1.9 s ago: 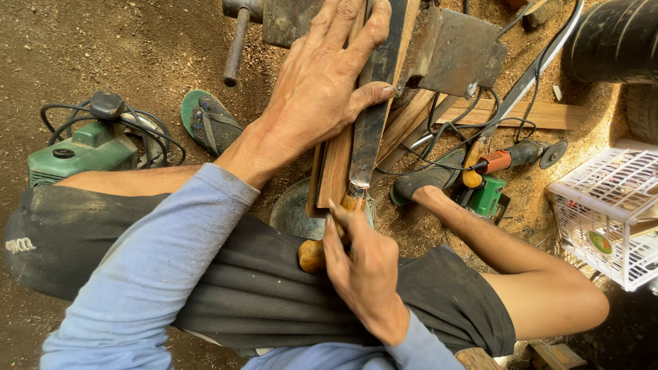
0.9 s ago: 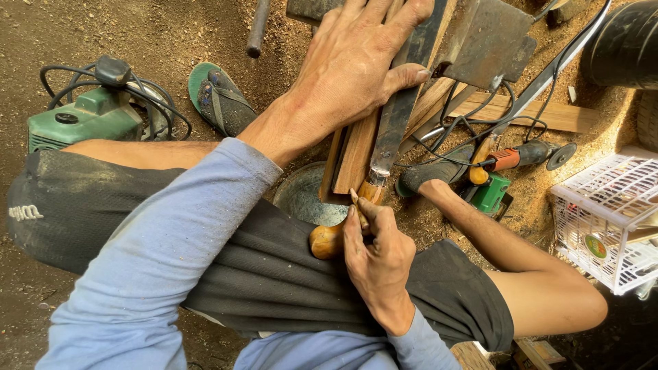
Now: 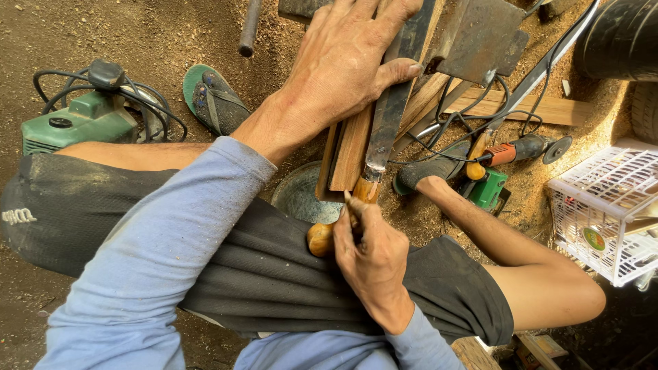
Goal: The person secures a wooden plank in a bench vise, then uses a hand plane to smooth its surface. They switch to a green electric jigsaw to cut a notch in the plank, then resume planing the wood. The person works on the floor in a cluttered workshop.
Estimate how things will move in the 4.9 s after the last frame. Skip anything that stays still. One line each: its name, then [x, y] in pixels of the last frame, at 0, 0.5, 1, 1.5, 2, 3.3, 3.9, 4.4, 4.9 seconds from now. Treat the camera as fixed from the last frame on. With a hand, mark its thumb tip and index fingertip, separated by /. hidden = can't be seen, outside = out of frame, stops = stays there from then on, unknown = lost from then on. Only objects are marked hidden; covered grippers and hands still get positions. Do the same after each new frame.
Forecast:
machete with curved wooden handle: [390, 105] [389, 86] [382, 82] [465, 104] [520, 125] [481, 88] stops
short pencil: [352, 209] [420, 186] [416, 184] [455, 186] hidden hidden hidden hidden hidden
light wooden plank: [358, 121] [360, 122] [357, 123] [381, 64] [439, 67] [433, 100] [382, 63] [391, 87] [358, 88]
green electric jigsaw: [487, 191] [487, 191] [487, 191] [487, 191] [487, 191] [515, 217] [649, 218] [450, 258] [367, 239]
left hand: [416, 67]/outside [416, 76]/outside [410, 77]/outside [380, 74]/outside [402, 208]/[414, 176] [478, 218]/[472, 195] [335, 177]/[307, 139] [259, 150]/[244, 122] [245, 151]/[240, 130]
right hand: [340, 207]/[351, 199] [416, 201]/[418, 184] [398, 186]/[405, 175] [443, 190]/[443, 187] [465, 160]/[471, 162] [497, 214]/[523, 224] [650, 238]/[635, 233] [469, 303]/[476, 273] [375, 277]/[384, 261]

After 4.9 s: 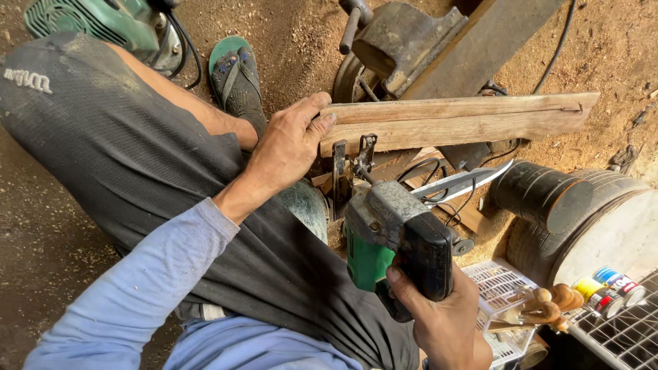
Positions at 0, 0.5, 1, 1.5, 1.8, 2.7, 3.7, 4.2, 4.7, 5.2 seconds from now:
light wooden plank: [458, 120] [448, 118] [445, 120] [443, 117] [437, 113] [435, 107] [435, 102] [436, 100] [435, 97] [436, 94]
green electric jigsaw: [393, 242] [392, 238] [388, 236] [379, 233] [379, 231] [378, 227] [377, 222] [379, 220] stops
left hand: [334, 116]/[329, 99] [334, 117]/[331, 99] [327, 108]/[328, 103] [323, 112]/[321, 101] [321, 112]/[322, 103] [320, 110]/[322, 106] [321, 114]/[327, 105] [320, 118]/[327, 108] [320, 121]/[327, 115] [319, 124]/[336, 112]
right hand: [392, 276]/[399, 266] [391, 271]/[399, 262] [382, 261]/[384, 255] [376, 259]/[380, 259] [377, 256]/[380, 258] [374, 250]/[379, 257] [376, 244]/[380, 254] stops

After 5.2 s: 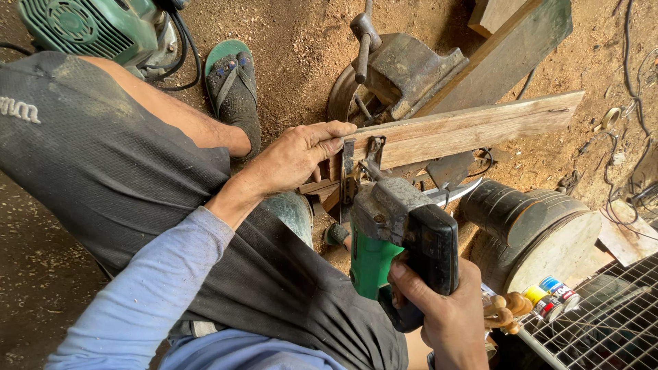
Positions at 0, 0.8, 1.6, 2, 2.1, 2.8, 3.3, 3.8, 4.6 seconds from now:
light wooden plank: [454, 129] [454, 128] [461, 131] [466, 138] [475, 141] [482, 127] [442, 151] [430, 161] [422, 165]
green electric jigsaw: [399, 242] [400, 239] [408, 238] [425, 276] [465, 314] [488, 328] [454, 317] [444, 299] [441, 294]
left hand: [341, 143]/[357, 132] [344, 144]/[357, 132] [348, 141]/[357, 128] [358, 135]/[362, 120] [366, 138]/[365, 127] [439, 163]/[459, 150] [480, 147]/[485, 122] [472, 120]/[461, 121] [458, 131]/[451, 130]
right hand: [397, 269]/[396, 271] [396, 266]/[397, 268] [404, 261]/[406, 261] [433, 321]/[430, 304] [463, 337]/[460, 317] [489, 358]/[484, 345] [451, 339]/[448, 336] [442, 328]/[439, 316] [445, 316]/[438, 305]

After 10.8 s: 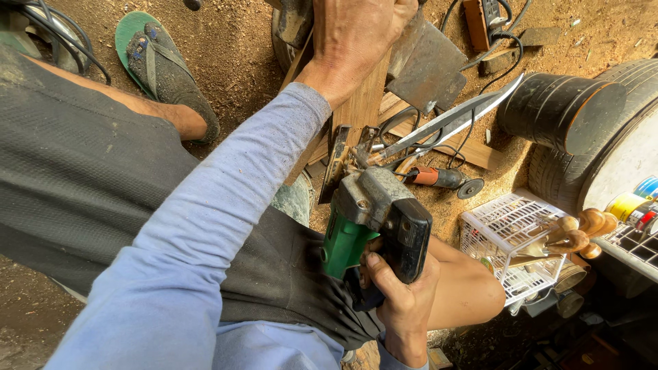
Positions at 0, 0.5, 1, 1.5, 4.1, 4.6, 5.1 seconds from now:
green electric jigsaw: [372, 226] [374, 223] [374, 223] [375, 220] [378, 219] [394, 224] [591, 326]
right hand: [373, 258]/[375, 247] [374, 254]/[377, 243] [373, 251]/[376, 241] [374, 252]/[376, 240] [376, 252]/[375, 243] [408, 264]/[407, 243] [619, 358]/[618, 343]

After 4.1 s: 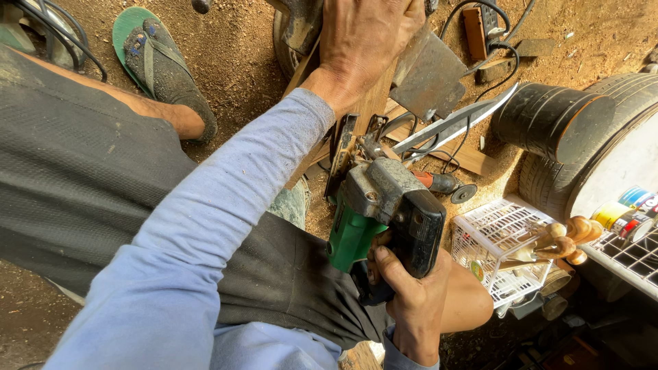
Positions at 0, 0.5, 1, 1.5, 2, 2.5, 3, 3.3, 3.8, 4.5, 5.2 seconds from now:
light wooden plank: hidden hidden hidden [497, 230] [478, 180] [448, 165] [490, 98] [470, 73] [473, 61] [489, 65] [489, 65]
green electric jigsaw: [382, 218] [382, 215] [526, 292] [399, 242] [397, 221] stops
dark weathered board: [306, 162] [306, 162] [306, 162] [306, 162] [306, 162] [306, 162] [306, 162] outside outside outside outside
metal vise handle: [202, 5] [202, 5] [202, 5] [202, 5] [202, 5] [202, 5] [202, 5] [202, 5] [202, 5] outside outside
right hand: [381, 250]/[381, 241] [414, 264]/[413, 243] [615, 362]/[615, 348] [456, 290]/[457, 286] [422, 201]/[422, 197] [465, 220]/[485, 213] [477, 140]/[499, 136] [466, 115]/[482, 110] [461, 103]/[490, 100] outside [373, 102]/[343, 105]

